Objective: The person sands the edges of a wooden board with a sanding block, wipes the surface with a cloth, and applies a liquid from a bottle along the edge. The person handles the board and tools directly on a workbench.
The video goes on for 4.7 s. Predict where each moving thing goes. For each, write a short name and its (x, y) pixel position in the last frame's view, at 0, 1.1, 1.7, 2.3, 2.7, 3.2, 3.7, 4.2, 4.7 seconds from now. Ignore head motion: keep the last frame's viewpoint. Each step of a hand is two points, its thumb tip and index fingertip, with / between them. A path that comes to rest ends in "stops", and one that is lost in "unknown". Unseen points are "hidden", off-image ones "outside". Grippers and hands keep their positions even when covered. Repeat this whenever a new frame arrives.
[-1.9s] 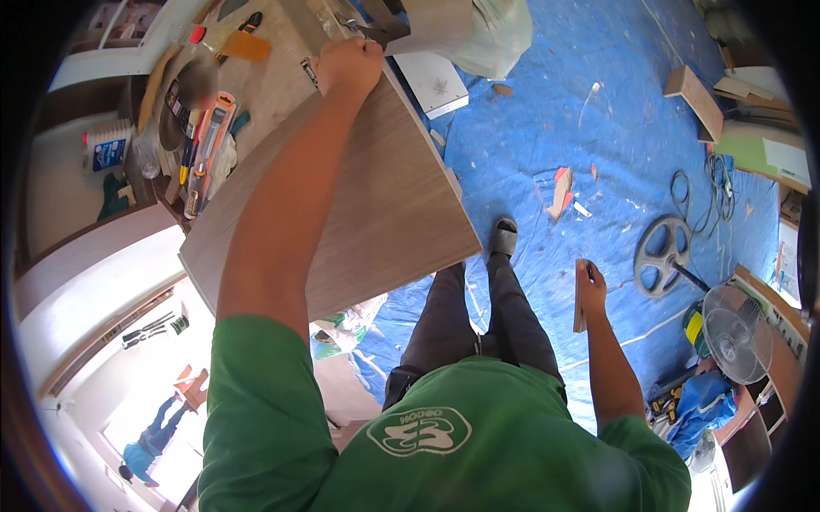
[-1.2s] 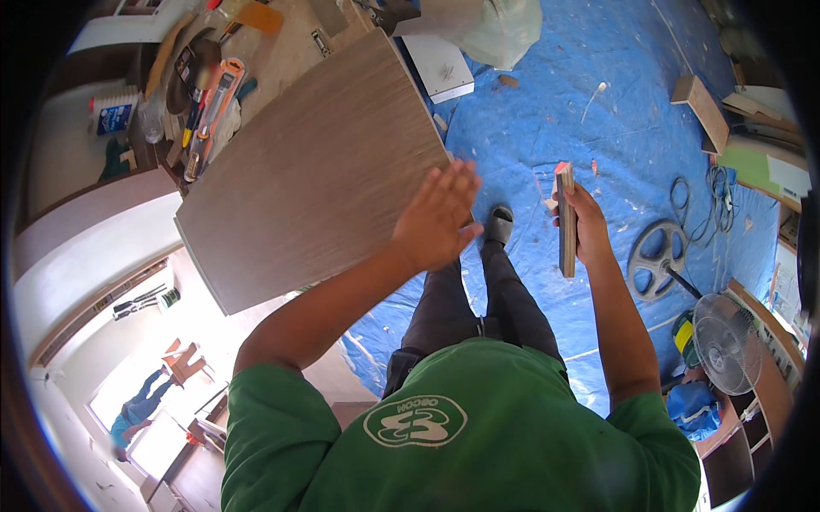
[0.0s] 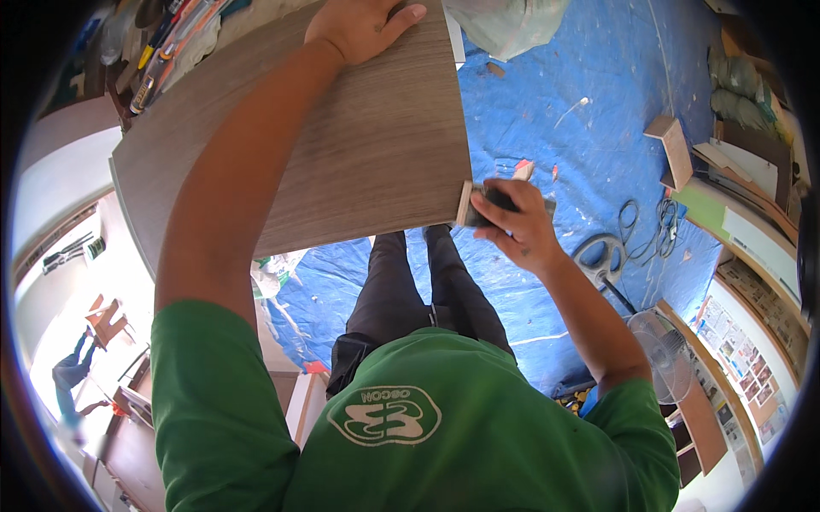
wooden sanding block with dark sandpaper: (500, 206) (477, 64) (471, 60) (517, 98) (533, 219) (517, 212) (505, 62) (477, 36) (519, 24)
left hand: (414, 7)/outside outside outside (435, 14)/outside (491, 88)/(499, 39) outside outside outside outside
right hand: (476, 234)/(470, 196) (458, 87)/(448, 45) (447, 77)/(437, 37) (520, 67)/(521, 53) (540, 188)/(538, 176) (518, 183)/(517, 169) (517, 18)/(501, 13) outside outside

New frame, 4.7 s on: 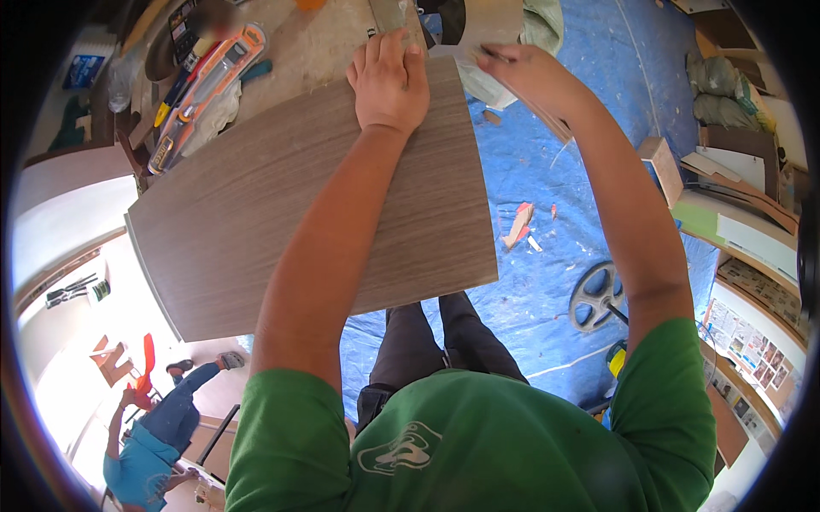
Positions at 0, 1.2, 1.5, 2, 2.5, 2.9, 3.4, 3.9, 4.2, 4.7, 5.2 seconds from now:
wooden sanding block with dark sandpaper: (528, 97) (477, 145) (523, 322) (543, 318) (519, 279) (525, 273) (522, 285) (510, 271) (507, 275) (491, 201) (466, 63)
left hand: (416, 49)/(406, 31) (418, 54)/(408, 34) (434, 64)/(431, 35) (487, 304)/(495, 261) (470, 271)/(457, 216) (493, 272)/(461, 205) (494, 267)/(465, 207) (471, 245)/(462, 205) (465, 243)/(448, 202) (462, 245)/(443, 203) unknown
right hand: (470, 63)/(476, 52) (469, 104)/(481, 85) (522, 293)/(524, 275) (554, 290)/(551, 276) (509, 291)/(519, 249) (514, 279)/(526, 244) (515, 277)/(523, 245) (500, 280)/(508, 240) (494, 282)/(504, 242) (479, 205)/(486, 159) (459, 82)/(466, 46)

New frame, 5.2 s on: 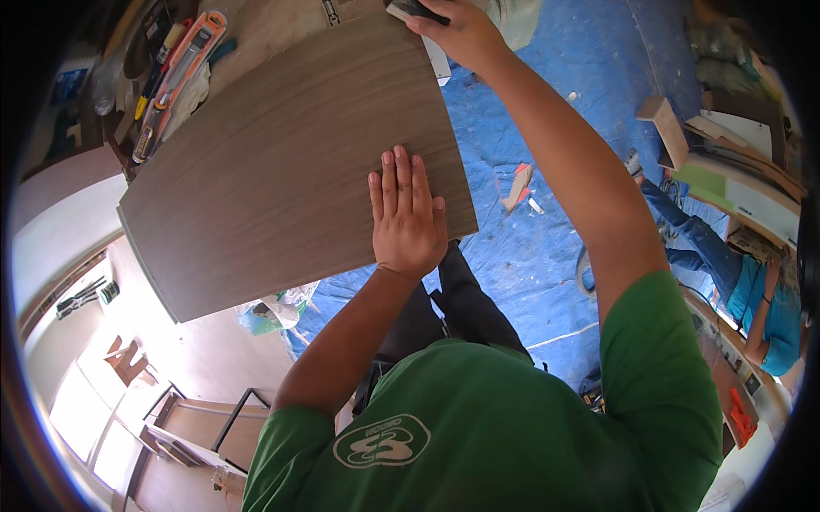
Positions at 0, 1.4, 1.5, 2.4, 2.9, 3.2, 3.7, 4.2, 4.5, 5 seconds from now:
wooden sanding block with dark sandpaper: (423, 13) (553, 283) (555, 276) (587, 308) (578, 309) (548, 268) (470, 195) (458, 139) (456, 142) (466, 181)
right hand: (416, 31)/outside (552, 264)/(563, 250) (553, 257)/(564, 242) (589, 290)/(598, 276) (578, 290)/(586, 276) (555, 241)/(543, 222) (462, 152)/(449, 142) (449, 85)/(437, 82) (447, 85)/(430, 84) (448, 140)/(445, 125)

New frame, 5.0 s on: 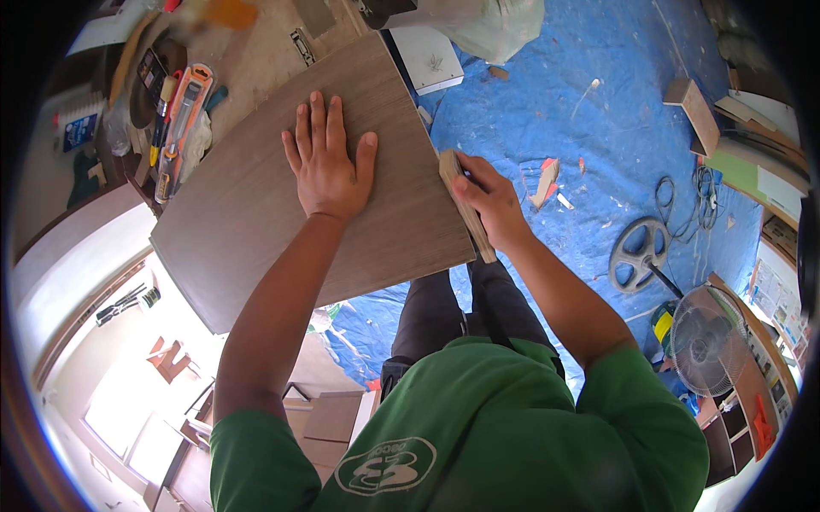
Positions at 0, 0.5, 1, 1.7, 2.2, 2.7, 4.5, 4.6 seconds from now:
wooden sanding block with dark sandpaper: (466, 205) (463, 199) (445, 178) (423, 140) (417, 135) (429, 144) hidden hidden
right hand: (443, 167)/(445, 144) (442, 156)/(439, 137) (431, 151)/(433, 131) (418, 75)/(411, 77) (399, 92)/(412, 78) (406, 110)/(421, 87) (570, 272)/(586, 241) (568, 271)/(585, 240)

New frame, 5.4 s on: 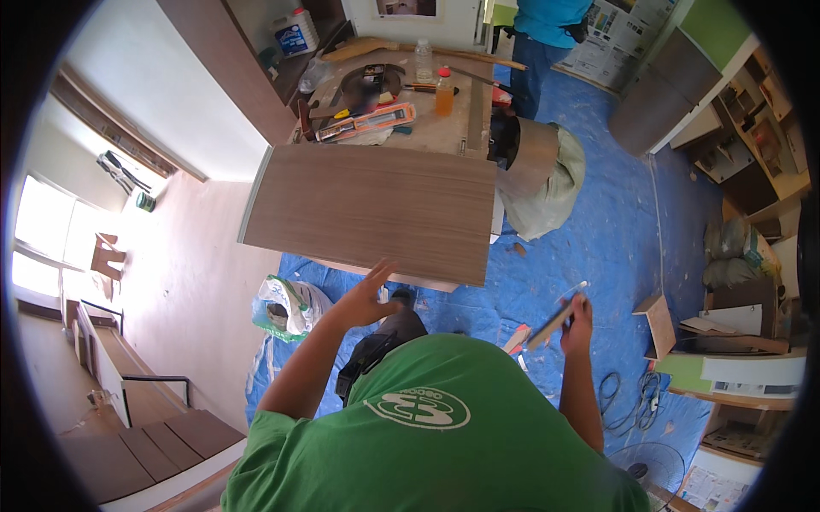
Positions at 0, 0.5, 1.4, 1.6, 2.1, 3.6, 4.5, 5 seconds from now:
wooden sanding block with dark sandpaper: (551, 325) (462, 206) (413, 139) stops
off-white cloth rag: (369, 137) (369, 137) (381, 141) (380, 141) (365, 139) (437, 202) (486, 245) (494, 170)
left hand: (396, 308)/(393, 262) (431, 228)/(433, 205) (381, 152)/(378, 144) (383, 151)/(377, 150) (367, 133)/(367, 131) (407, 179)/(425, 188) (445, 197)/(442, 182) (446, 199)/(443, 185)
right hand: (580, 298)/(575, 297) (496, 184)/(488, 175) (493, 378)/(510, 381) (490, 375)/(505, 378) (480, 365)/(493, 367) (483, 240)/(492, 228) (478, 273)/(484, 265) (489, 186)/(497, 187)

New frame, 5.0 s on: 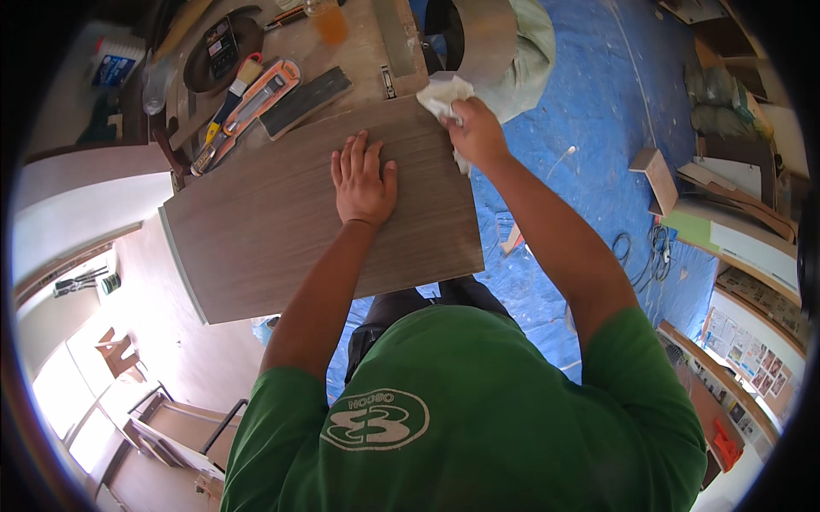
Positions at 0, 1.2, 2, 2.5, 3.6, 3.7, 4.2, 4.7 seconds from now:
off-white cloth rag: (445, 102) (481, 250) (522, 259) (556, 298) (542, 197) (503, 188) (400, 240) (218, 285)
left hand: (389, 164)/(377, 143) (394, 163)/(381, 143) (432, 114)/(423, 96) (440, 83)/(430, 87) (317, 386)/(309, 386) (337, 375)/(325, 369) (382, 310)/(383, 305) (347, 341)/(355, 336)
right hand: (443, 119)/(454, 117) (483, 271)/(485, 260) (519, 273)/(522, 267) (551, 305)/(554, 305) (544, 206)/(542, 199) (507, 205)/(505, 191) (394, 257)/(393, 249) (225, 306)/(216, 302)

